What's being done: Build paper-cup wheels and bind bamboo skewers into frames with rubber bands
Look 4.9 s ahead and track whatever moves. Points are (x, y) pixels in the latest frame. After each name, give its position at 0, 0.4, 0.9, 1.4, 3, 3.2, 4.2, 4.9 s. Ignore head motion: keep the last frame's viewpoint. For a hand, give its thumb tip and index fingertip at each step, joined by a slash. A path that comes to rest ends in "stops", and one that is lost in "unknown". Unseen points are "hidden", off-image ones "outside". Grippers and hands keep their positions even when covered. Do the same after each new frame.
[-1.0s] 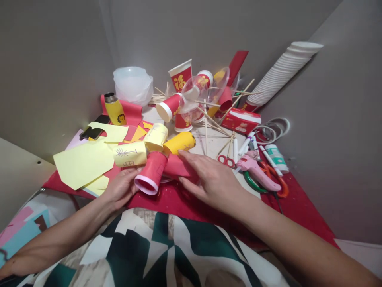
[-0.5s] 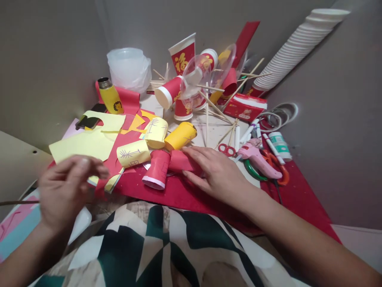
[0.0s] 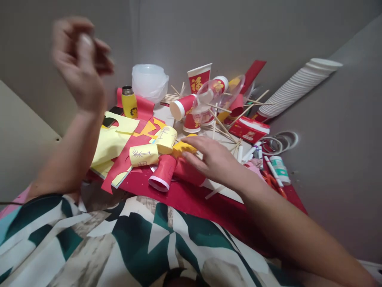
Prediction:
red and yellow paper-cup wheel: (166, 156) (166, 156) (166, 156) (166, 156) (162, 147) (162, 143) (156, 69) (170, 88)
left hand: (112, 54)/(118, 59) (151, 162)/(160, 144) (159, 158)/(169, 147) (133, 126)/(136, 119) (147, 166)/(148, 166) unknown
right hand: (184, 154)/(179, 143) (178, 161)/(176, 145) (178, 157)/(176, 145) (184, 133)/(180, 128) (183, 162)/(182, 161) (180, 160)/(176, 153) (167, 117)/(163, 115) (190, 116)/(196, 98)

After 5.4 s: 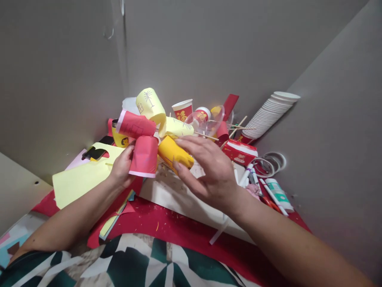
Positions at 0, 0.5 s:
right hand: (175, 163)/(170, 145) (129, 184)/(130, 164)

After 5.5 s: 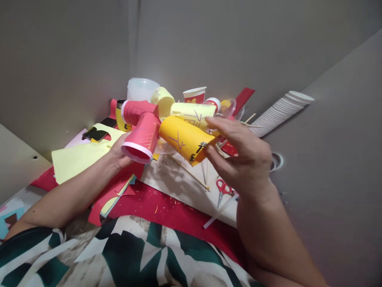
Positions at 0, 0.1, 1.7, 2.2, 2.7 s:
red and yellow paper-cup wheel: (161, 120) hidden hidden hidden (186, 162)
right hand: (206, 144)/(202, 122) (236, 141)/(255, 112) unknown

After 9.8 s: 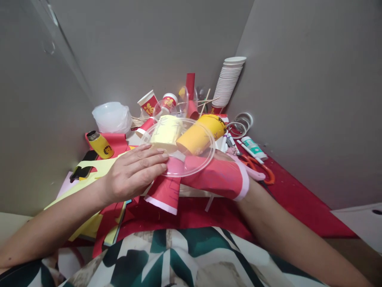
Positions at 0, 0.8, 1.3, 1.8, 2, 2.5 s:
red and yellow paper-cup wheel: (179, 158) (179, 157) (183, 154) (189, 144) (198, 135) (216, 88)
clear round plastic lid: (177, 147) (178, 145) (182, 142) (195, 130) (205, 121) (193, 63)
left hand: (157, 175)/(170, 173) (161, 173)/(173, 164) (161, 166)/(176, 162) (172, 153)/(189, 145) (179, 145)/(202, 135) (172, 139)/(180, 85)

